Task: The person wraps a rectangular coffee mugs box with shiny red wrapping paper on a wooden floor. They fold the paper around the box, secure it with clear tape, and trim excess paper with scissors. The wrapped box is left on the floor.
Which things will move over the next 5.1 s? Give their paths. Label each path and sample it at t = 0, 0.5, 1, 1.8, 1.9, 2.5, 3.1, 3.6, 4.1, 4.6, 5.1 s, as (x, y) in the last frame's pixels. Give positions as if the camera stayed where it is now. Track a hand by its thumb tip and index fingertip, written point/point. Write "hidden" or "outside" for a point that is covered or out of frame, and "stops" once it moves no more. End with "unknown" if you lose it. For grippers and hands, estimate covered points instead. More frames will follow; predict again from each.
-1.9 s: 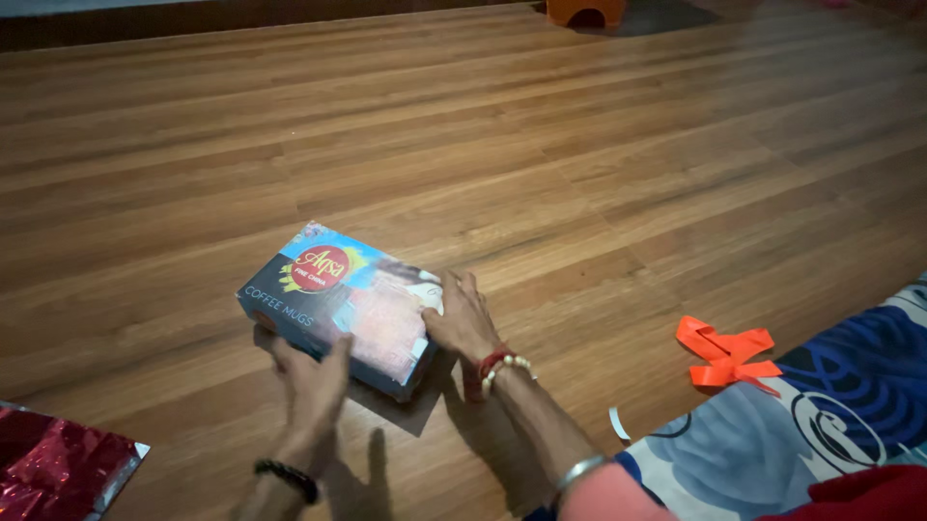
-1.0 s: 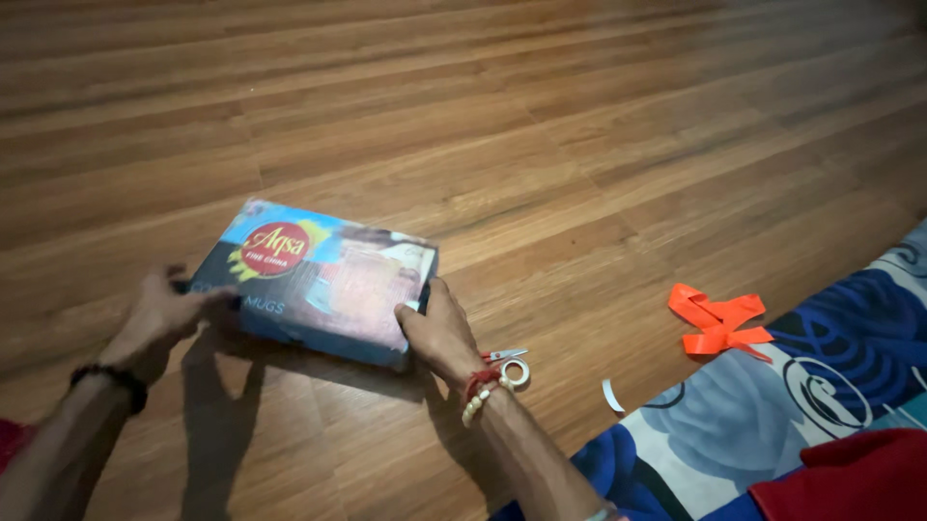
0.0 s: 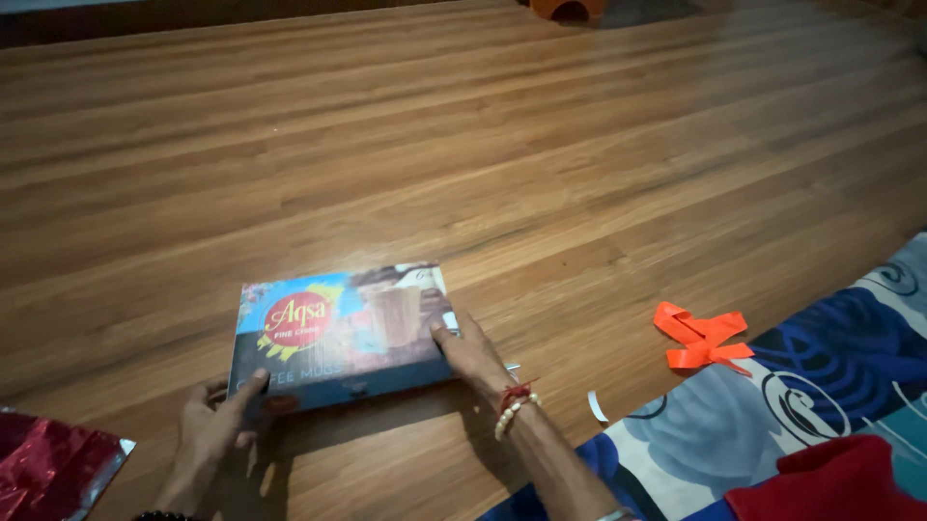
coffee mugs box: (345, 333) (411, 299) (436, 310) (476, 292) stops
red and silver wrapping paper: (51, 466) (51, 466) (51, 466) (51, 466) (51, 466) (51, 466) outside outside (54, 432) (177, 389) (202, 371)
left hand: (258, 376)/(229, 385) (337, 331)/(311, 331) (363, 324)/(306, 304) (211, 292)/(129, 227) (160, 303)/(71, 239) outside (97, 462)/(48, 438) (43, 439)/(39, 434) (151, 386)/(131, 385) (50, 324)/(50, 349) outside
right hand: (435, 323)/(445, 309) (514, 301)/(515, 294) (519, 306)/(551, 281) (253, 300)/(293, 243) (217, 309)/(256, 249) (12, 411)/(62, 341) (67, 421)/(115, 367) (72, 399)/(140, 364) (147, 345)/(159, 362) (231, 315)/(237, 324) (347, 301)/(351, 303)

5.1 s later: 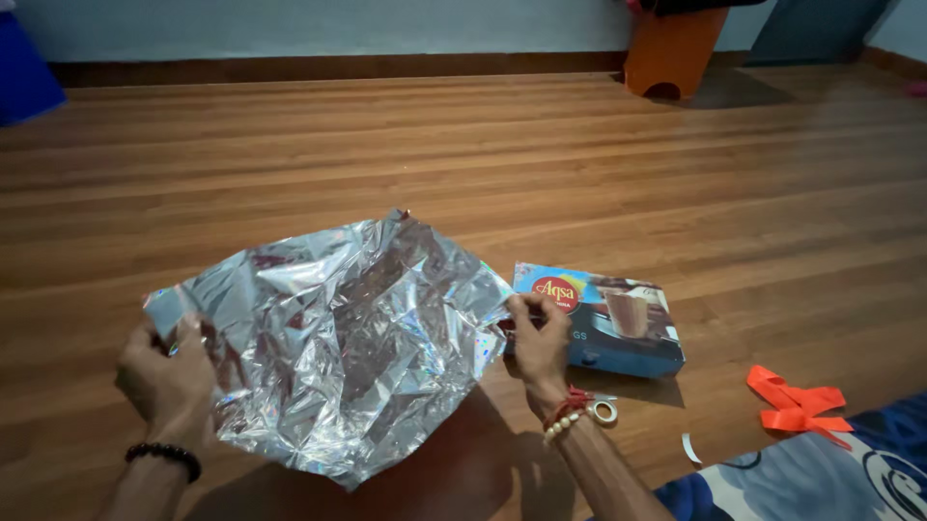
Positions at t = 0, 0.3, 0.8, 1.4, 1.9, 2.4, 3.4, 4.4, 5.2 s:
coffee mugs box: (597, 320) (597, 320) (597, 320) (597, 320) (597, 320) (597, 320) (597, 320) (597, 320) (571, 318)
red and silver wrapping paper: (348, 347) (349, 361) (326, 374) (399, 350) (379, 369) (280, 381) (297, 379) (392, 350) (392, 350)
left hand: (190, 318)/(185, 324) (171, 379)/(159, 389) (156, 389)/(68, 375) (288, 339)/(277, 316) (307, 344)/(295, 355) (89, 444)/(29, 440) (330, 432)/(306, 380) (488, 333)/(459, 301) (496, 332)/(486, 336)
right hand: (512, 297)/(510, 300) (526, 317)/(525, 323) (504, 326)/(506, 328) (493, 338)/(503, 307) (332, 424)/(331, 355) (329, 490)/(345, 442) (380, 459)/(396, 388) (513, 356)/(540, 301) (640, 344)/(647, 338)

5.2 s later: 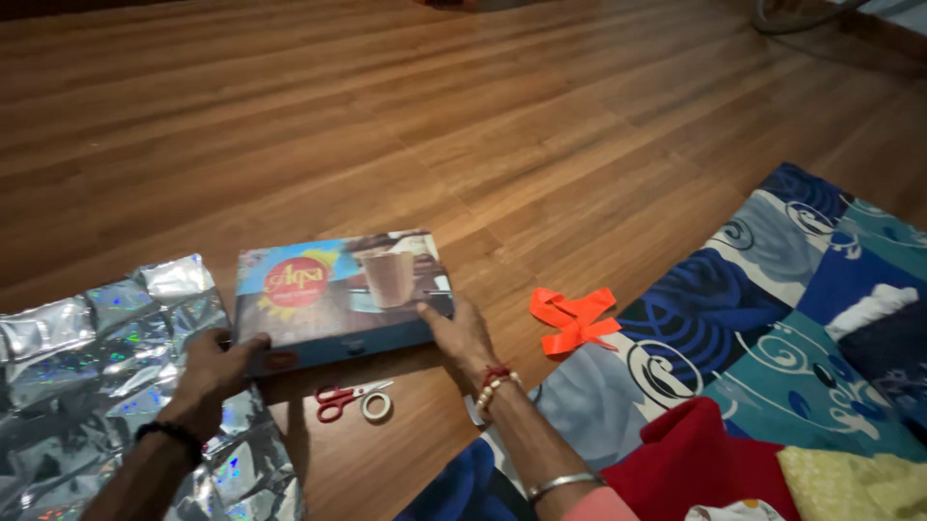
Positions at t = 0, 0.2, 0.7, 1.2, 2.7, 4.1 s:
coffee mugs box: (343, 298) (332, 291) (185, 295) outside outside outside
left hand: (264, 337)/(260, 341) (253, 334)/(236, 331) (85, 347)/(69, 340) outside outside outside
right hand: (421, 306)/(433, 295) (415, 300)/(426, 288) (314, 304)/(340, 291) (69, 447)/(126, 407) (3, 489)/(66, 439) (56, 453)/(109, 410)

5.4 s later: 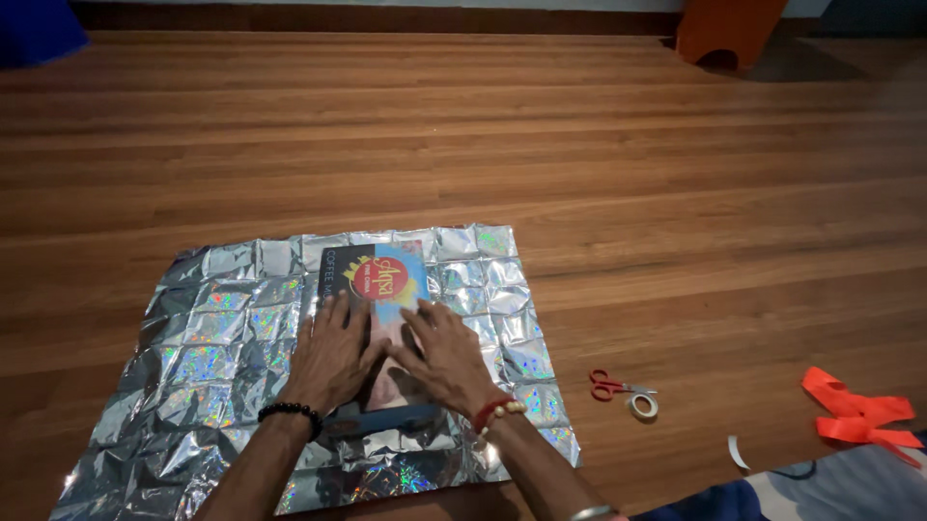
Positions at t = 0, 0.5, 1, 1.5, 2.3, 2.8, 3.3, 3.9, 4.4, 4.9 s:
red and silver wrapping paper: (326, 369) (326, 369) (326, 369) (332, 362) (321, 370) (285, 372) (281, 373) (267, 375) stops
left hand: (385, 341)/(366, 296) (411, 354)/(399, 312) (413, 358)/(395, 333) (419, 361)/(401, 336) (416, 363)/(400, 336) (394, 356)/(394, 321) (348, 323)/(356, 317) (376, 335)/(312, 315) (361, 342)/(316, 327) (356, 344)/(322, 328)
right hand: (390, 351)/(405, 313) (510, 351)/(538, 328) (523, 349)/(542, 349) (538, 352)/(555, 352) (480, 330)/(479, 324) (386, 340)/(391, 322) (379, 360)/(389, 334) (390, 356)/(376, 351) (380, 356)/(388, 320) (367, 345)/(400, 297)

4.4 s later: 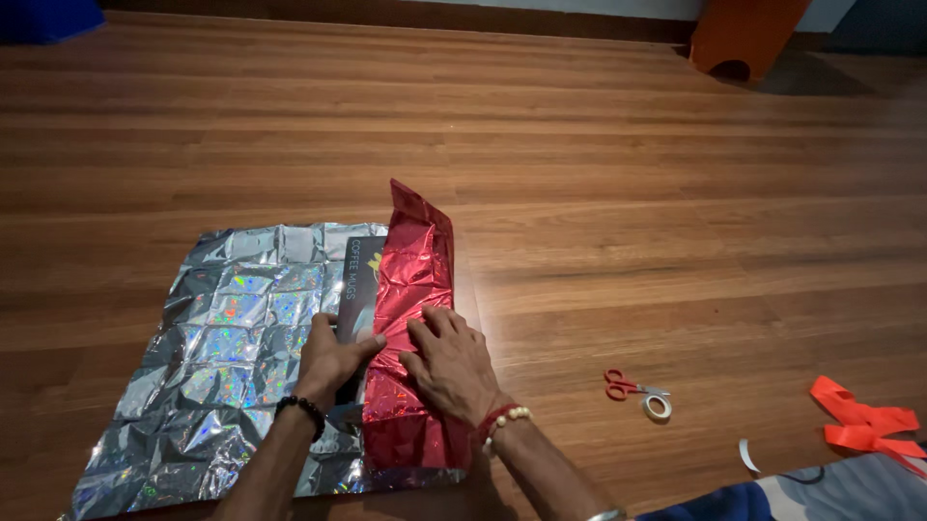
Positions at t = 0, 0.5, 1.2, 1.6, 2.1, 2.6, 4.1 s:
small tape roll: (658, 407) (658, 407) (658, 407) (658, 407) (658, 407) hidden (590, 349)
red-handled scissors: (629, 388) (629, 388) (629, 388) (629, 388) (629, 388) (629, 388) (545, 373)
left hand: (383, 340)/(338, 324) (378, 342)/(344, 325) (382, 348)/(348, 330) (375, 335)/(319, 301) (530, 326)/(496, 274) (619, 391)/(604, 325) (542, 360)/(540, 324)
right hand: (404, 354)/(413, 319) (392, 342)/(424, 298) (385, 317)/(410, 276) (431, 313)/(454, 278) (530, 322)/(551, 289) (636, 415)/(656, 352) (598, 365)/(594, 331)

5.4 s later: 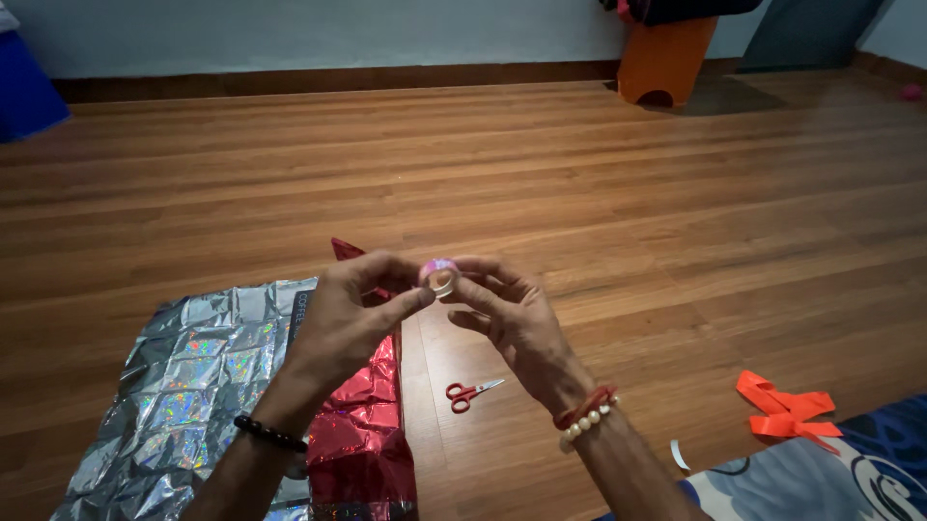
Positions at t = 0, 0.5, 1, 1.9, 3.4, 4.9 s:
small tape roll: (439, 278) (446, 285) (440, 294) (440, 292) (428, 314) (433, 325)
left hand: (427, 293)/(428, 281) (434, 302)/(438, 294) (420, 281)/(442, 293) (422, 272)/(440, 285) (425, 310)/(425, 317) (422, 320)/(427, 336)
right hand: (466, 287)/(452, 267) (470, 294)/(459, 277) (465, 302)/(456, 285) (445, 313)/(440, 297) (439, 327)/(435, 312) (438, 338)/(436, 329)

